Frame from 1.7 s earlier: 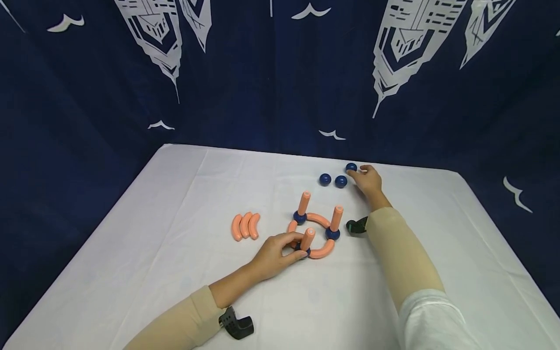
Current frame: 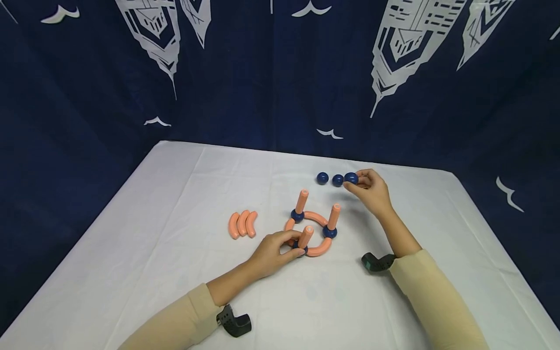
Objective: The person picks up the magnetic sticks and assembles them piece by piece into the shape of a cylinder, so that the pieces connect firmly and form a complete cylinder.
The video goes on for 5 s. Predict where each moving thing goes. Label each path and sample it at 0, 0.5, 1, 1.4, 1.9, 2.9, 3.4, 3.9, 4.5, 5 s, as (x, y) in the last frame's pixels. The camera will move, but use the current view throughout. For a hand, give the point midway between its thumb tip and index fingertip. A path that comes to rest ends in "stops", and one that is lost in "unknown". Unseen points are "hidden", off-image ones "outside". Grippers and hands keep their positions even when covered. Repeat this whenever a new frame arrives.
blue magnetic ball: (351, 179) (351, 190) (348, 200) (336, 212) (319, 223) (310, 225) (309, 225) stops
right hand: (356, 179) (355, 191) (352, 201) (341, 214) (324, 225) (315, 227) (317, 227) (345, 226) (335, 226) (334, 228)

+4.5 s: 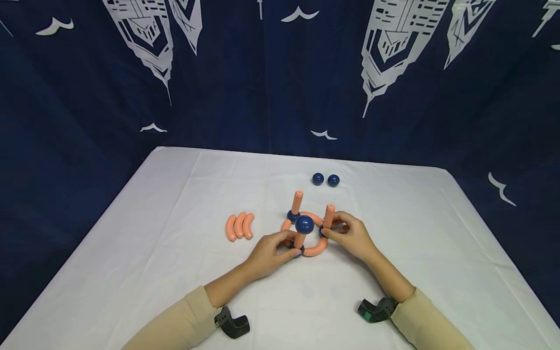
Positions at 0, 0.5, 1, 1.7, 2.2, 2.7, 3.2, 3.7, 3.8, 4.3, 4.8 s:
peach magnetic ring frame with upright sticks and blue joints: (305, 232) (306, 231) (307, 227) (308, 222) stops
blue magnetic ball: (304, 225) (301, 222) (294, 213) (291, 197) (291, 188) stops
left hand: (307, 244) (305, 241) (299, 234) (297, 221) (297, 214) stops
right hand: (330, 225) (329, 228) (331, 230) (328, 234) (324, 235) (323, 235) (325, 234) (344, 206) (345, 201) (345, 181) (342, 179)

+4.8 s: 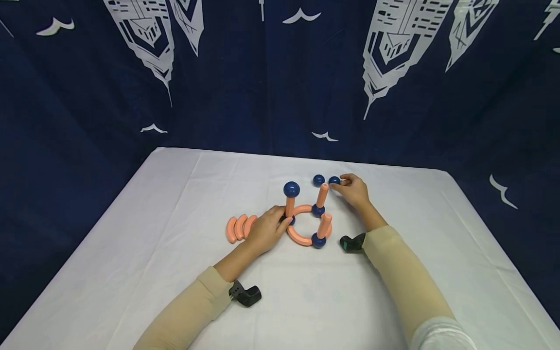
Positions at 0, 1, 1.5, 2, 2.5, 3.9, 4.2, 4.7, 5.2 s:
blue magnetic ball: (334, 182) (337, 183) (339, 187) (342, 193) (342, 199) (333, 211) stops
right hand: (343, 181) (344, 183) (346, 187) (347, 193) (347, 199) (335, 217) (329, 226) (326, 238) (324, 239)

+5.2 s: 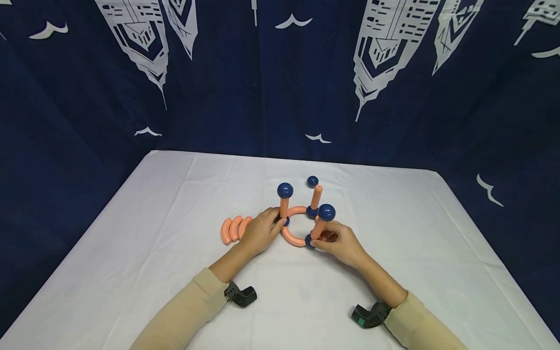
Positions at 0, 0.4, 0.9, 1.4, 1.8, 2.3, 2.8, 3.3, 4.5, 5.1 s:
blue magnetic ball: (326, 212) (321, 216) (314, 218) stops
left hand: (292, 216) (292, 216) (291, 217) (291, 217) (290, 217) (291, 217) (290, 217) (290, 216) (264, 219) (251, 228)
right hand: (318, 239) (315, 242) (309, 246) (307, 247) (310, 245) (327, 230) (332, 212) (329, 196) (326, 200) (326, 215)

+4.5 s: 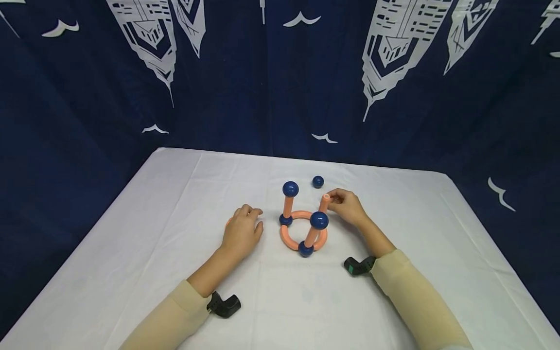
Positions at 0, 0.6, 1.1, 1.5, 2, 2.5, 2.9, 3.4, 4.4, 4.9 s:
curved peach magnetic stick: hidden (252, 223) (252, 224) (263, 229) (272, 228) (285, 222) (292, 215) stops
left hand: (268, 219) (256, 227) (259, 224) (270, 222) (279, 219) (292, 213) (301, 208) (302, 207) (293, 205) (309, 244)
right hand: (332, 201) (331, 216) (327, 220) stops

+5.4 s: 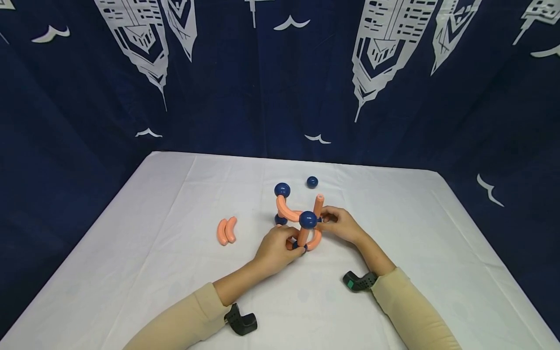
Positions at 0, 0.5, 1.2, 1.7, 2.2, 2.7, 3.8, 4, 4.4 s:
blue magnetic ball: (282, 190) (285, 182) (289, 177) stops
blue magnetic ball: (308, 220) (291, 214) (277, 205) stops
curved peach magnetic stick: (284, 211) (277, 199) (273, 188) stops
left hand: (310, 244) (295, 240) (285, 231) stops
right hand: (321, 220) (321, 226) (318, 233) (318, 234) (330, 216) (327, 190) (322, 184) (324, 185) (327, 190)

